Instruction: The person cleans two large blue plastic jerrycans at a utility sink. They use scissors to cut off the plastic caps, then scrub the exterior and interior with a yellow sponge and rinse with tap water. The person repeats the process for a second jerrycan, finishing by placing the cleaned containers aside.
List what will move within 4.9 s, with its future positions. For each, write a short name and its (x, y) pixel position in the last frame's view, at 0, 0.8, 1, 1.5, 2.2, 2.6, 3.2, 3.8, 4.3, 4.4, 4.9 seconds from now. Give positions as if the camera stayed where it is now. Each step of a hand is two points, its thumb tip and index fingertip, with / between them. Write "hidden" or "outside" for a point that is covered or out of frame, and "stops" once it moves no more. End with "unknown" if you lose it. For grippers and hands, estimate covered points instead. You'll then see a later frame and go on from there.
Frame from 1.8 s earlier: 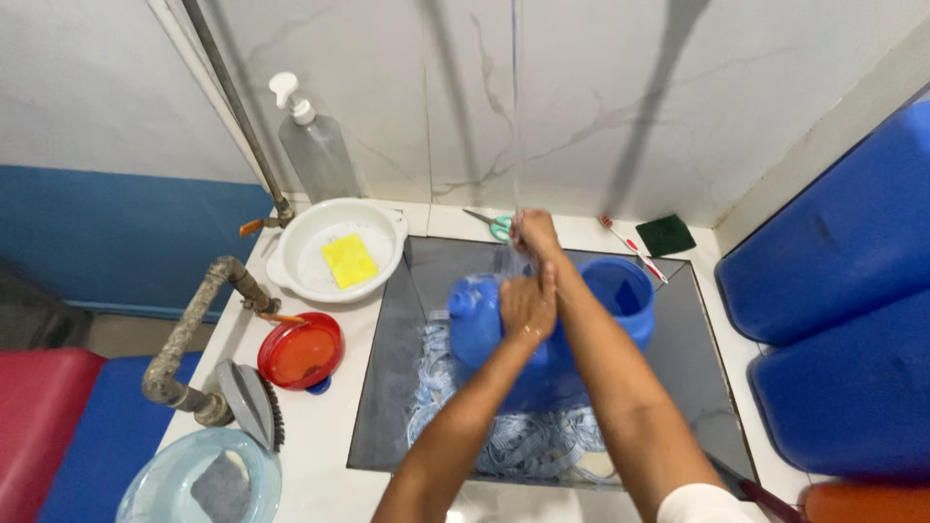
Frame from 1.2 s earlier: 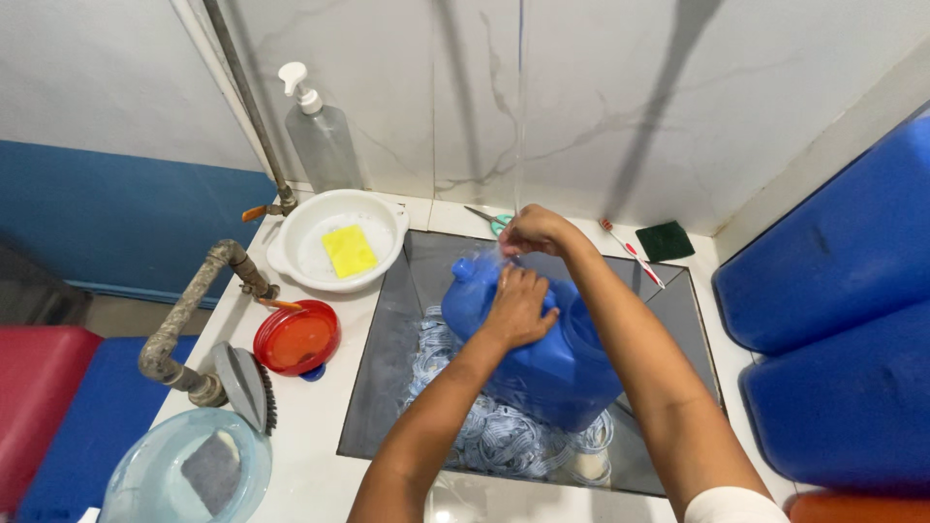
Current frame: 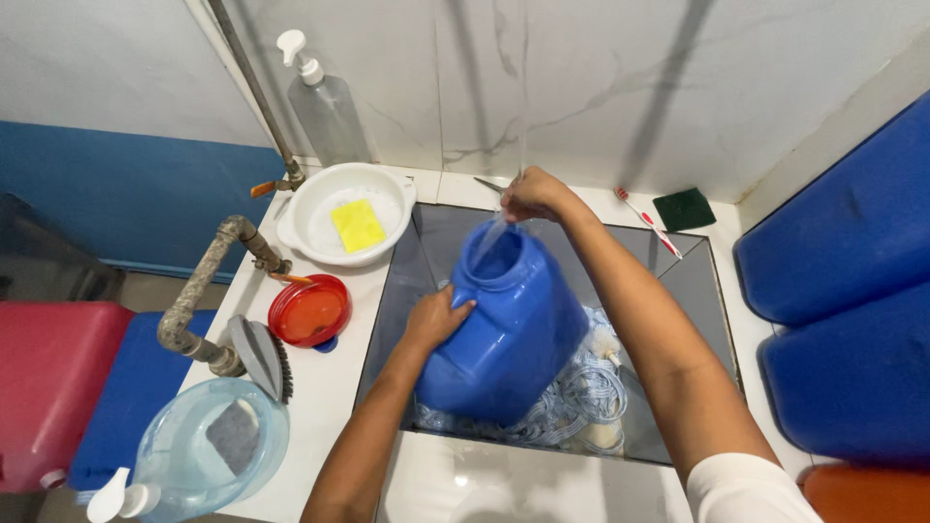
blue jerrycan with wide mouth: (501, 331) (512, 327) (515, 347) (452, 209) (418, 285) (435, 311) (392, 267) (435, 250) (575, 281) (583, 282) (626, 247)
left hand: (470, 302)/(452, 295) (502, 265)/(489, 272) (490, 302)/(488, 297) (381, 334)/(410, 331) (269, 407)/(310, 391) (287, 412)/(324, 396) (248, 406)/(290, 388) (302, 393)/(332, 372) (402, 257)/(396, 218) (540, 243)/(520, 182) (730, 220)/(713, 159)
right hand: (508, 199)/(505, 204) (507, 266)/(495, 238) (504, 295)/(498, 259) (473, 55)/(479, 3) (470, 93)/(497, 79) (466, 109)/(494, 100) (472, 81)/(497, 72) (491, 69)/(507, 62) (662, 271)/(649, 240) (643, 300)/(633, 269) (679, 317)/(670, 291)

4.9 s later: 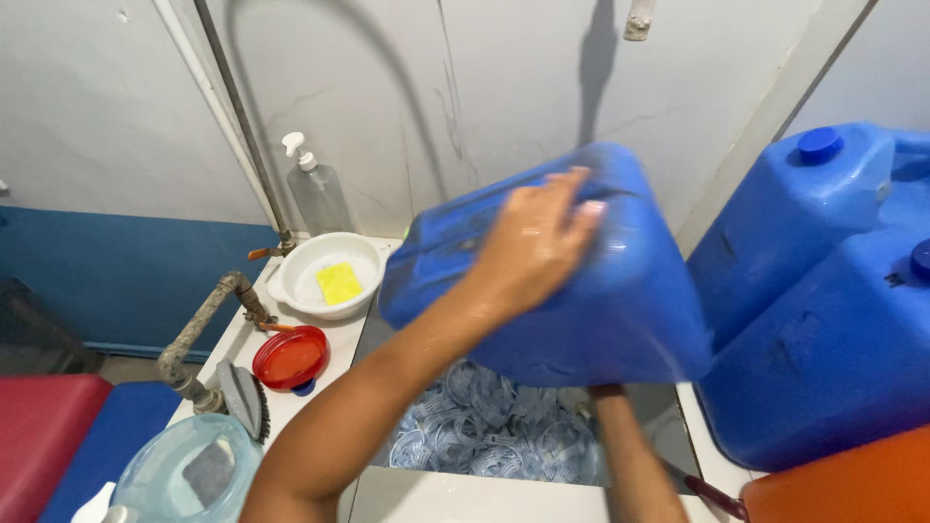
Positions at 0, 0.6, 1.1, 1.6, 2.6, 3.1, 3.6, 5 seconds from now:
blue jerrycan with wide mouth: (549, 276) (487, 376) (462, 369) (498, 345) (471, 344) (424, 307) (378, 317) (475, 286)
left hand: (575, 226)/(565, 191) (476, 350)/(462, 335) (441, 329)/(424, 316) (502, 312)/(489, 289) (387, 380)/(400, 391) (298, 406)/(338, 405) (238, 432)/(273, 427) (285, 336)/(298, 319)
right hand: (615, 345)/(608, 326) (488, 331)/(480, 293) (475, 264)/(471, 266) (469, 247)/(463, 253) (454, 267)/(453, 237) (437, 149)/(456, 126) (438, 167)/(457, 162) (519, 267)/(518, 246)

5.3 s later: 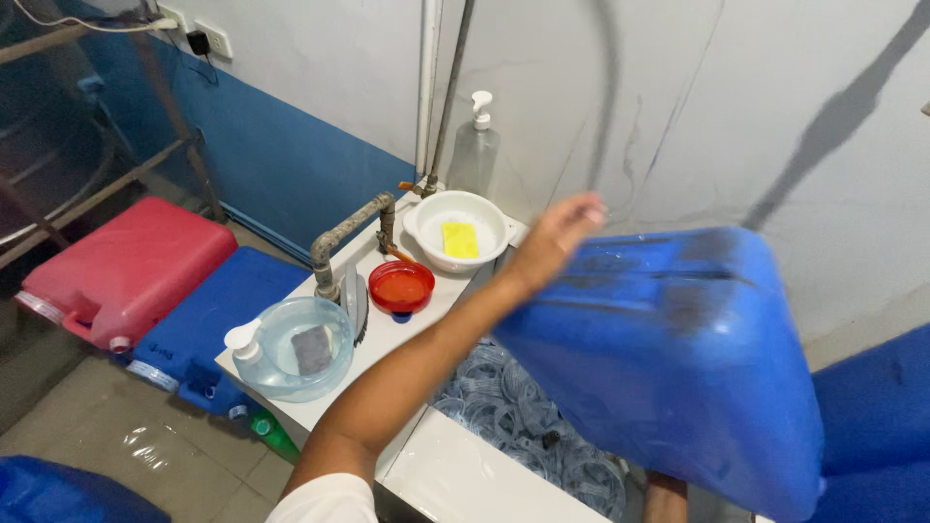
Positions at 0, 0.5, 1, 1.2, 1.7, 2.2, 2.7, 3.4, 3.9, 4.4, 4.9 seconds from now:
blue jerrycan with wide mouth: (668, 363) (766, 397) (739, 372) (733, 370) (730, 373) (717, 370) (747, 331) (761, 319) (601, 374) (625, 395) (592, 385)
small blue screw cap: (401, 315) (401, 315) (401, 315) (401, 315) (401, 315) (401, 315) (401, 315) (401, 315) (481, 303) (551, 292) (576, 306)
left hand: (568, 217)/(572, 203) (415, 231)/(410, 228) (390, 211)/(393, 213) (389, 212)/(393, 215) (391, 209)/(391, 211) (407, 221)/(388, 204) (438, 205)/(452, 206) (501, 315)/(500, 300) (415, 315)/(428, 301) (552, 280)/(553, 284) (592, 290)/(587, 294)
right hand: (626, 368)/(625, 348) (627, 387)/(625, 369) (628, 386)/(626, 366) (628, 386)/(624, 365) (630, 388)/(625, 365) (635, 386)/(629, 362) (643, 359)/(637, 332) (710, 374)/(703, 343) (691, 370)/(713, 344) (617, 375)/(634, 348) (546, 381)/(557, 360)

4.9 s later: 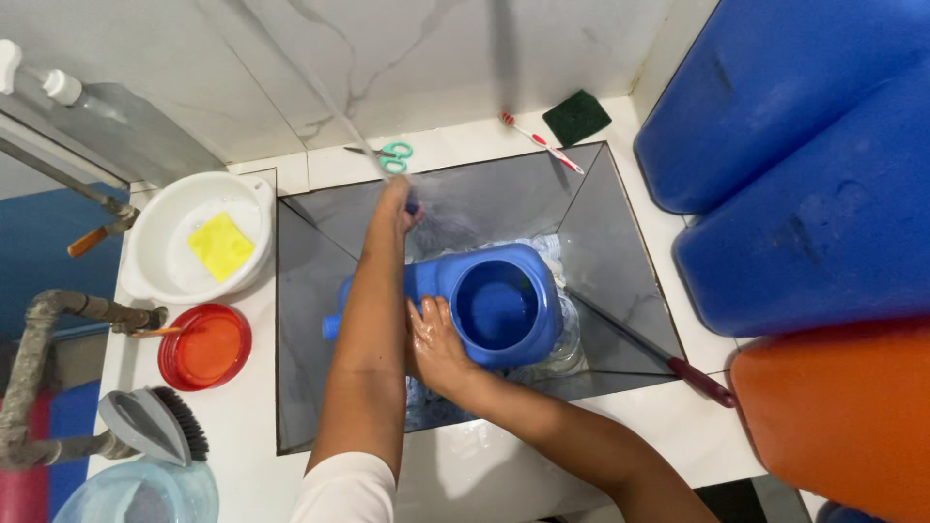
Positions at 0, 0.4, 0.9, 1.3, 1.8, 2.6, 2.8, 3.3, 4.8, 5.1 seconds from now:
blue jerrycan with wide mouth: (453, 308) (456, 311) (496, 310) (467, 322) (463, 339) (511, 346) (519, 349) (519, 376) (511, 365) (527, 360)
large red screw lid: (205, 346) (205, 346) (205, 346) (205, 346) (205, 346) (205, 346) (205, 346) (205, 346) (386, 163) (379, 188)
small blue screw cap: (411, 203) (416, 202) (365, 261) (332, 320) (340, 333) (380, 375) (388, 394) (249, 334) stops
left hand: (414, 175)/(414, 180) (417, 197)/(414, 200) (357, 259)/(355, 250) (332, 312)/(343, 301) (344, 294)/(339, 336) (404, 332)/(397, 307) (424, 351)/(401, 322) (291, 361)/(280, 349) (383, 247)/(387, 239) (537, 386)/(529, 364)
right hand: (406, 344)/(403, 311) (408, 331)/(408, 293) (450, 319)/(466, 284) (406, 333)/(422, 301) (408, 341)/(420, 310) (477, 329)/(487, 298) (494, 351)/(501, 317) (551, 345)/(553, 343) (408, 222)/(391, 213) (412, 221)/(376, 212)

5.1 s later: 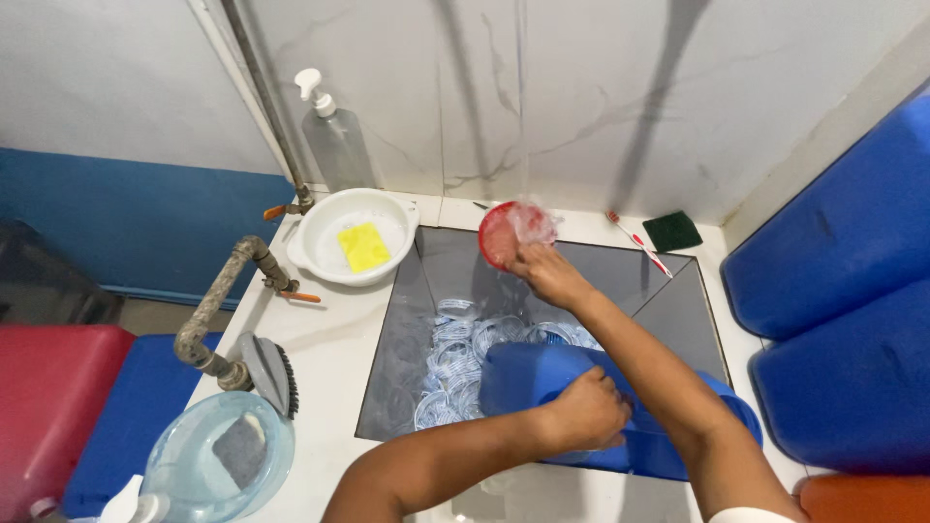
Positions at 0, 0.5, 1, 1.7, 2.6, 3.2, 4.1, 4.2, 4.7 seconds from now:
blue jerrycan with wide mouth: (610, 407) (553, 356) (546, 352) (565, 351) (542, 357) (541, 368) (517, 333) (522, 335) (535, 342)
large red screw lid: (514, 235) (523, 207) (531, 203) (645, 305) (628, 377) (566, 265) stops
left hand: (616, 431)/(609, 411) (544, 330)/(545, 284) (536, 320)/(539, 292) (562, 317)/(555, 310) (544, 332)/(546, 320) (531, 349)/(521, 336) (504, 276)/(490, 256) (511, 281)/(496, 266) (474, 278)/(475, 272)
right hand: (534, 267)/(508, 253) (527, 263)/(511, 251) (533, 248)/(521, 232) (630, 295)/(633, 266) (621, 419)/(576, 358) (548, 248)/(555, 243) (506, 220)/(502, 222) (507, 217)/(502, 220) (527, 274)/(538, 277)

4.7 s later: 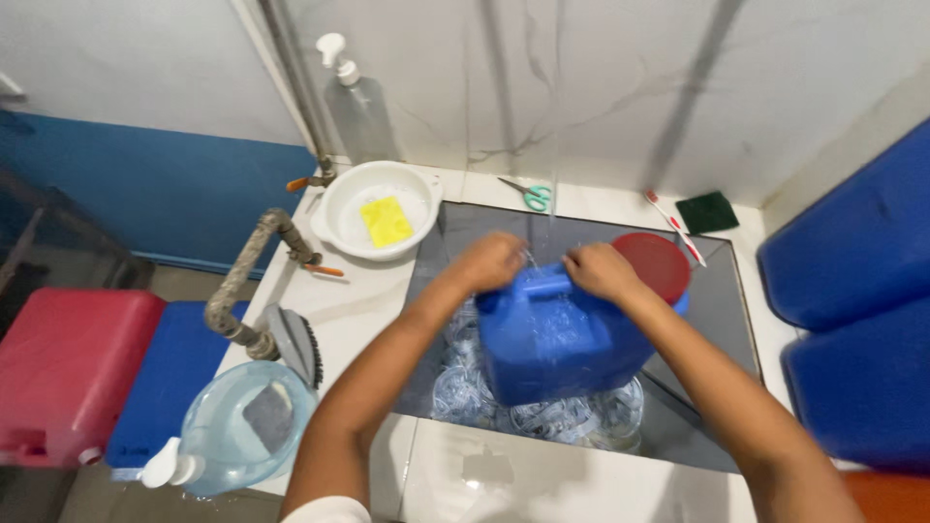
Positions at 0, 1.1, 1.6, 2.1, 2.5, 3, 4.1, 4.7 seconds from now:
blue jerrycan with wide mouth: (570, 327) (579, 350) (485, 261) outside outside (150, 521) (170, 480) (170, 480)
large red screw lid: (650, 267) (650, 267) (310, 360) hidden outside outside (45, 506) (45, 506)
small blue screw cap: (537, 277) (537, 277) hidden hidden hidden outside outside hidden
blue jerrycan with white-rimmed lid: (167, 378) (167, 378) (167, 378) (167, 378) (167, 378) (247, 361) (177, 367) (74, 360)
left hand: (510, 259)/(512, 253) (565, 345)/(559, 330) (304, 425)/(291, 397) unknown
right hand: (566, 257)/(576, 261) (663, 276)/(657, 263) unknown

